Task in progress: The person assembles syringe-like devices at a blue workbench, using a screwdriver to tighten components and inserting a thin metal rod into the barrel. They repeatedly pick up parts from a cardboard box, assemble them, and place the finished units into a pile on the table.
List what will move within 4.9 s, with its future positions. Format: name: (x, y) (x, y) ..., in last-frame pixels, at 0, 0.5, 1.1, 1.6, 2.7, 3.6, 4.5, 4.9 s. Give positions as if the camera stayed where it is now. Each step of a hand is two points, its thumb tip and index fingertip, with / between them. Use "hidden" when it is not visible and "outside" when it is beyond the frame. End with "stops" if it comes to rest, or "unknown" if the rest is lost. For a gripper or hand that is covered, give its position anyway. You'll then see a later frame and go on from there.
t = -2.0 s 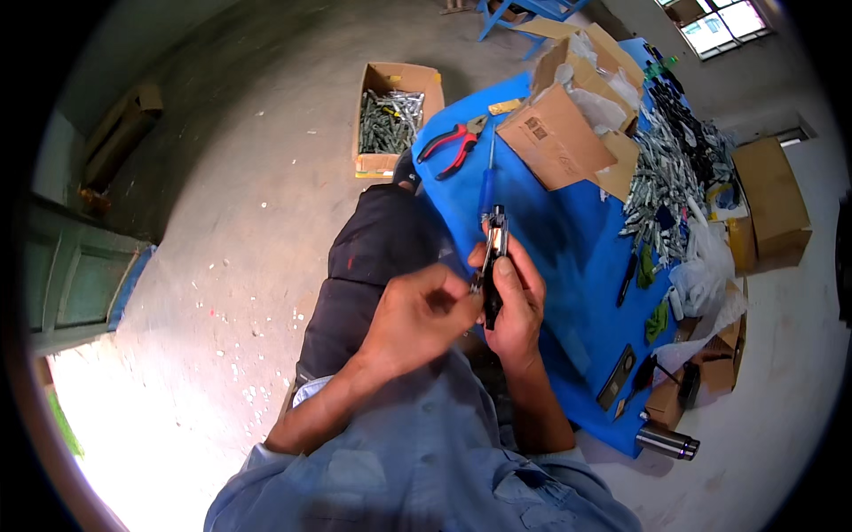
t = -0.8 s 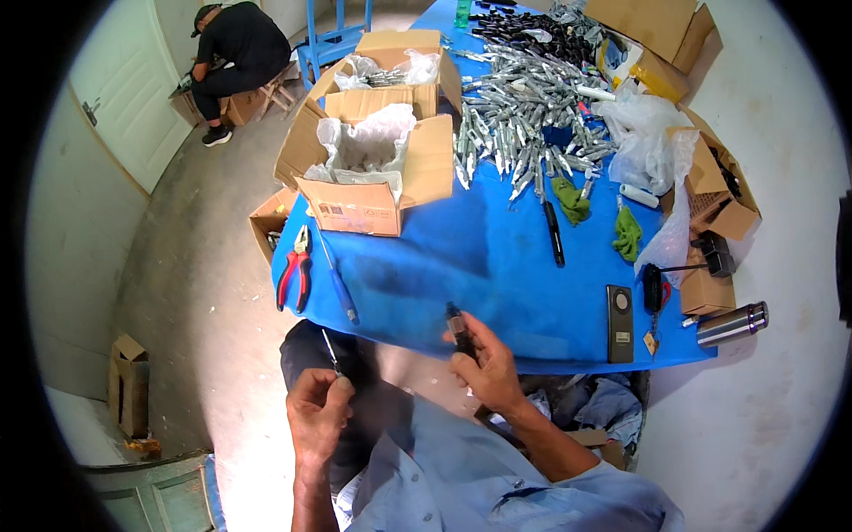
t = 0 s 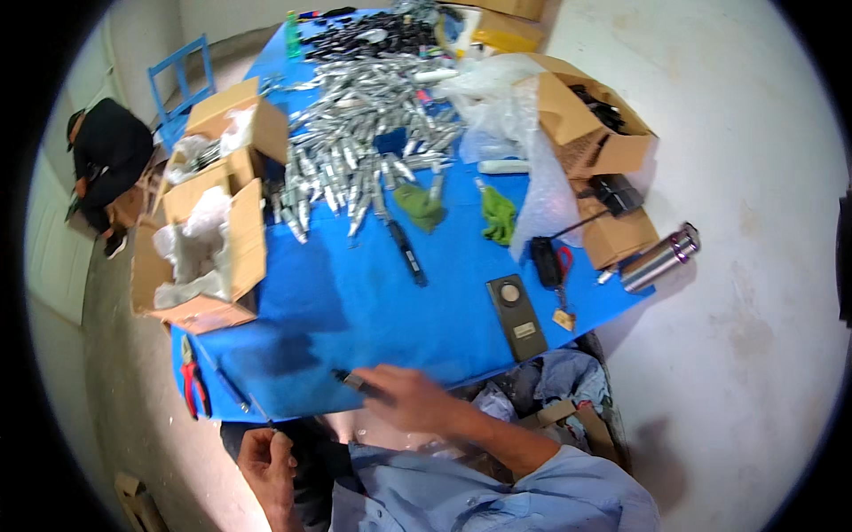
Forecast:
black plastic device housing: (366, 387) (633, 98) hidden hidden hidden hidden hidden hidden
thin metal rod tip: (265, 416) (281, 406) (307, 399) (320, 405) hidden hidden hidden hidden
black pen-shaped device with metal tip: (405, 250) (405, 250) (405, 250) (405, 250) (405, 250) hidden (420, 242) (340, 324)
left hand: (277, 432)/(278, 439) (293, 422)/(293, 431) (311, 430)/(309, 435) (316, 429)/(307, 427) (212, 430)/(223, 430) (210, 430)/(222, 430) (197, 459)/(213, 456) (257, 437)/(235, 417)
right hand: (369, 403)/(354, 370) (637, 103)/(657, 83) (363, 362)/(357, 345) (335, 398)/(319, 388) (230, 129)/(236, 129) (232, 117)/(242, 117) (420, 249)/(436, 246) (341, 340)/(348, 319)

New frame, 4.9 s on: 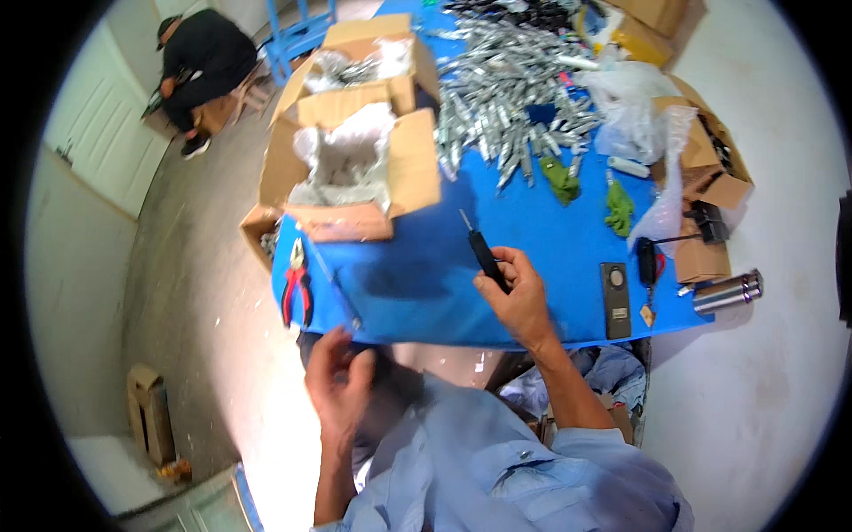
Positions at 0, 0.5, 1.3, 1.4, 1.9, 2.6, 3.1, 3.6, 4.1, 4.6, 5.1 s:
black pen-shaped device with metal tip: (489, 262) (402, 345) (392, 365) (382, 369) (396, 361) (396, 342) (419, 326) (724, 214) (759, 185) (541, 257) (402, 278)
black plastic cover piece: hidden hidden hidden hidden (305, 337) (364, 350) (379, 350) (694, 188) (748, 153) hidden hidden
left hand: (361, 355)/(343, 332) (408, 355)/(368, 311) (366, 347)/(356, 335) (351, 347)/(341, 337) (311, 333)/(317, 333) (333, 341)/(372, 340) (336, 340)/(363, 334) (335, 343)/(347, 341) (336, 342)/(350, 344) (361, 342)/(360, 335) (358, 303)/(327, 295)
right hand: (479, 277)/(486, 259) (411, 360)/(395, 323) (399, 380)/(373, 360) (391, 378)/(365, 353) (406, 376)/(378, 351) (384, 368)/(380, 342) (407, 343)/(408, 326) (695, 206)/(696, 206) (748, 169)/(746, 177) (531, 252)/(523, 247) (399, 277)/(377, 258)

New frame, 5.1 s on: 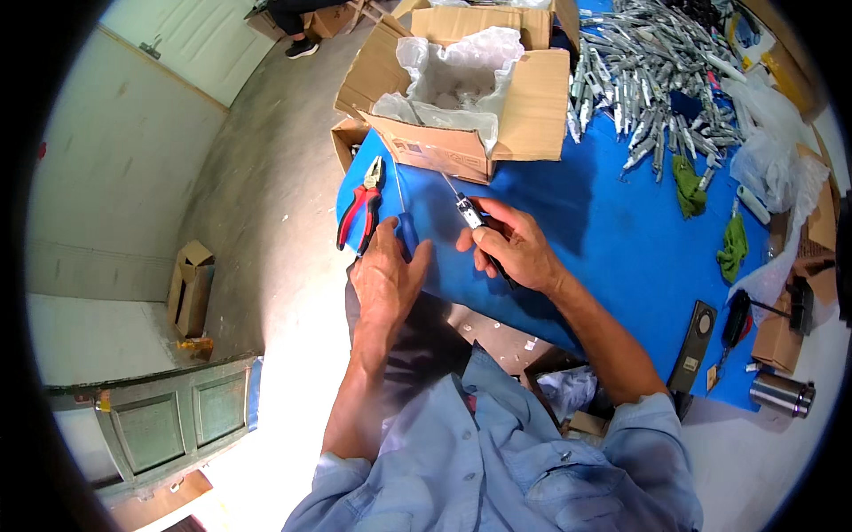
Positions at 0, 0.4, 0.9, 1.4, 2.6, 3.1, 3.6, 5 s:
blue-handled screwdriver: (405, 222) (402, 297) (438, 333) (436, 331) (433, 329) (432, 327) (436, 320) (419, 324)
left hand: (424, 245)/(393, 227) (401, 324)/(401, 305) (432, 370)/(423, 331) (429, 362)/(422, 325) (431, 348)/(427, 326) (428, 346)/(426, 323) (428, 342)/(434, 322) (417, 329)/(412, 316)
right hand: (478, 232)/(461, 202) (479, 245)/(452, 212) (493, 228)/(455, 213) (490, 235)/(452, 220) (485, 237)/(452, 220) (481, 241)/(449, 220) (480, 243)/(446, 221) (484, 264)/(452, 226)

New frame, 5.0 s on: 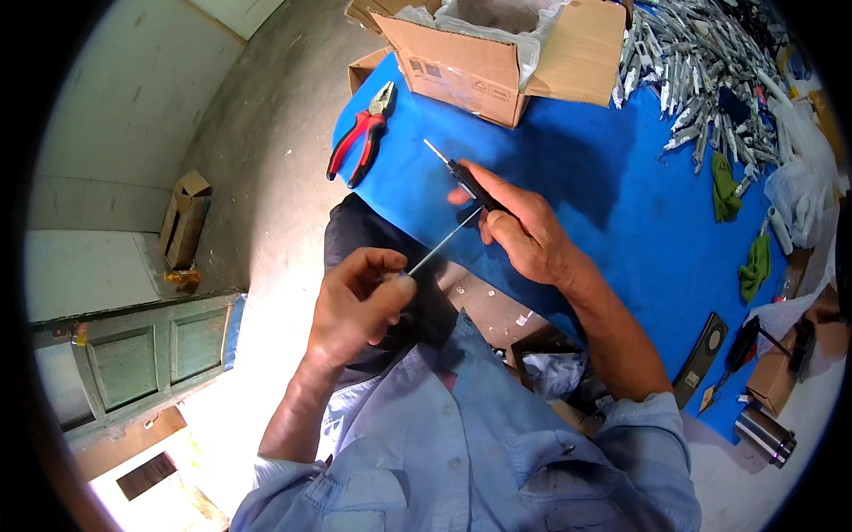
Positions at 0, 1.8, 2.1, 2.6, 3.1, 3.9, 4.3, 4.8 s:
left hand: (404, 283)/(401, 267) (409, 288)/(404, 269) (403, 277)/(414, 274) (409, 293)/(407, 268) (407, 301)/(399, 267) (409, 306)/(409, 284) (401, 278)/(400, 261) (397, 279)/(414, 267)

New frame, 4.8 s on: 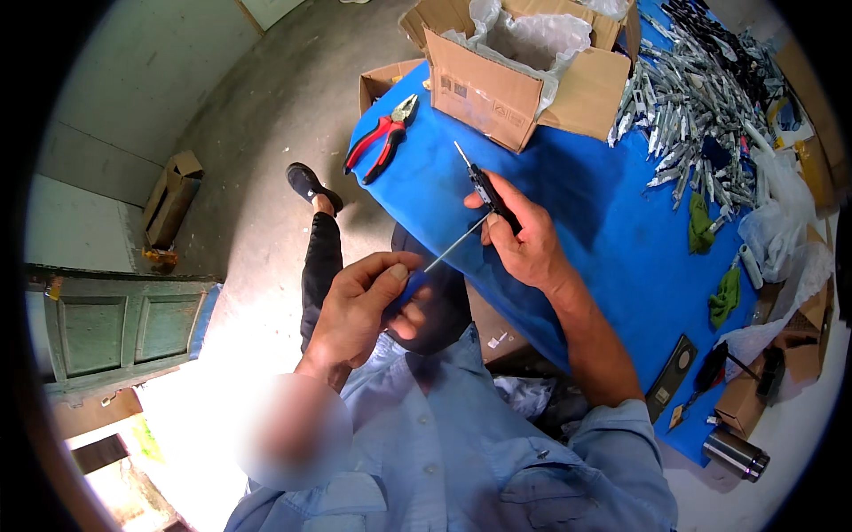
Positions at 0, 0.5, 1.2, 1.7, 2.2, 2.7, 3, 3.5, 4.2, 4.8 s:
left hand: (403, 271)/(417, 263) (417, 294)/(411, 272) (407, 279)/(417, 275) (408, 285)/(410, 273) (409, 287)/(410, 271) (406, 285)/(406, 269) (408, 277)/(416, 270) (403, 269)/(419, 274) (415, 276)/(416, 274) (411, 274)/(413, 272)

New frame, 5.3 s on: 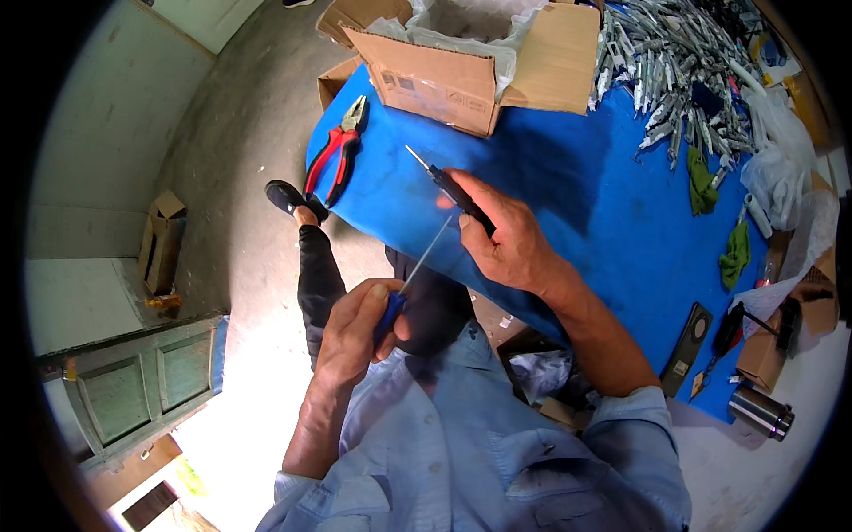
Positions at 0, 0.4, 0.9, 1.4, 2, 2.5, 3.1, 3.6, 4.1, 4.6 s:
black pen-shaped device with metal tip: (467, 205) (470, 201) (449, 197) (451, 194) (474, 202) (470, 202) (476, 202) (486, 203) (485, 216) (476, 214)
blue-handled screwdriver: (399, 295) (403, 252) (424, 211) (417, 204) (374, 214) (336, 99) outside (386, 259) (396, 280) (387, 282)
left hand: (380, 285)/(406, 295) (429, 256)/(423, 248) (444, 213)/(439, 214) (438, 200)/(437, 217) (407, 217)/(405, 220) (373, 99)/(365, 115) outside (375, 283)/(383, 251) (394, 306)/(388, 271) (385, 309)/(381, 271)
right hand: (468, 218)/(450, 171) (477, 221)/(457, 167) (459, 221)/(450, 184) (462, 205)/(443, 171) (471, 208)/(449, 177) (467, 207)/(454, 205) (471, 203)/(452, 189) (486, 203)/(457, 157) (471, 202)/(449, 176) (464, 214)/(442, 182)

